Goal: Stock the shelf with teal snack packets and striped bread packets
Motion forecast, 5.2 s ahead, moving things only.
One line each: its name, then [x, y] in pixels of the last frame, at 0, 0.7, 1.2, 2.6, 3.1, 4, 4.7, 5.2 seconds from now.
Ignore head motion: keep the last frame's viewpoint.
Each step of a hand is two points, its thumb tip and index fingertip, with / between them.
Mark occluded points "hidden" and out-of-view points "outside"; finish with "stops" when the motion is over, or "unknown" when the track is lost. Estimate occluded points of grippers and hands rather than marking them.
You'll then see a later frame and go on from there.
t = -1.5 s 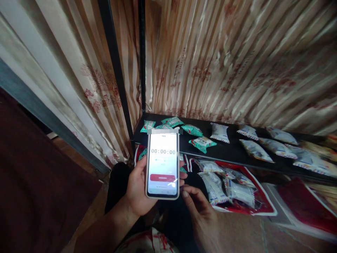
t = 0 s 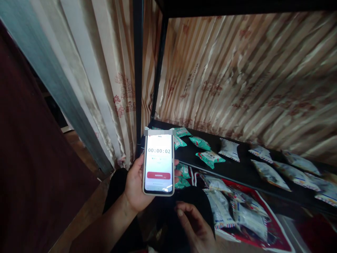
smartphone in a light case: [159, 163] [171, 155] [180, 152] [198, 132] [195, 140] [221, 150] [206, 134] [211, 134]
left hand: [145, 155]/[167, 152] [158, 146]/[178, 144] [166, 141]/[188, 141] [180, 120]/[215, 122] [176, 126]/[212, 127] [201, 136]/[237, 141] [186, 121]/[221, 123] [188, 120]/[230, 124]
right hand: [178, 213]/[177, 212] [179, 208]/[177, 209] [185, 209]/[182, 208] [215, 184]/[218, 179] [209, 182]/[212, 185] [231, 198]/[232, 202] [214, 176]/[216, 180] [212, 174]/[214, 179]

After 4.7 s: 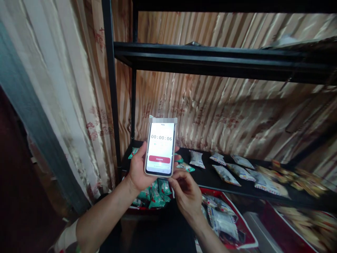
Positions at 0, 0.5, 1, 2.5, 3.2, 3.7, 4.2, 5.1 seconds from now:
smartphone in a light case: [161, 148] [161, 148] [161, 149] [159, 125] [163, 95] [167, 85] [168, 73] [166, 48]
left hand: [147, 141]/[169, 140] [147, 140]/[170, 141] [147, 140]/[171, 140] [144, 118]/[169, 117] [148, 88]/[173, 87] [152, 78]/[178, 77] [152, 66]/[179, 66] [150, 38]/[180, 36]
right hand: [170, 177]/[172, 181] [169, 177]/[171, 180] [170, 177]/[172, 180] [169, 153]/[171, 156] [174, 125]/[177, 129] [178, 115]/[182, 119] [181, 103]/[185, 108] [178, 75]/[182, 81]

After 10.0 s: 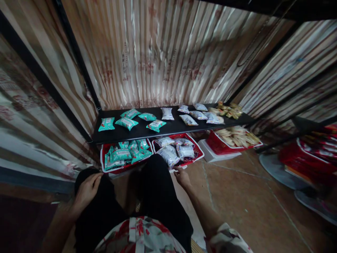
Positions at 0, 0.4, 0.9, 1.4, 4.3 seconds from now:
red basket of striped bread packets: [177, 151] [177, 152] [180, 150] [190, 150] [194, 147]
left hand: [100, 177]/[102, 176] [97, 180]/[99, 178] [97, 178]/[100, 177] [97, 178]/[99, 177] [112, 158]/[112, 158]
right hand: [176, 173]/[172, 169] [172, 172]/[168, 169] [173, 170]/[170, 169] [179, 165]/[178, 165] [175, 149]/[175, 145]

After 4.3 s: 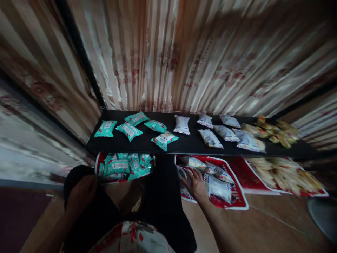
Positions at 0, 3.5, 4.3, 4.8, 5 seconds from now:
teal snack packet: [106, 129] [110, 126] [109, 117] [114, 112] [114, 112]
left hand: [95, 181]/[98, 180] [103, 133]/[101, 124] [101, 116]/[100, 112] [103, 113]/[96, 108] [105, 113]/[101, 109]

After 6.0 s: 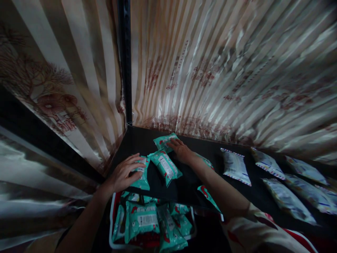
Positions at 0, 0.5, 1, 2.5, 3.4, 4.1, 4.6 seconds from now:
teal snack packet: [139, 173] [143, 169] [141, 172] [141, 172] [144, 168] [145, 144] [139, 136]
teal snack packet: [166, 143] [169, 130] [147, 133] hidden [136, 119] stops
left hand: [140, 173]/[147, 169] [143, 165]/[151, 160] [143, 144]/[138, 135] [134, 144]/[136, 139] [142, 157]/[138, 149] [135, 148]/[137, 144] [132, 141]/[129, 137]
right hand: [177, 155]/[168, 144] [176, 136]/[175, 136] [157, 130]/[157, 133] unknown

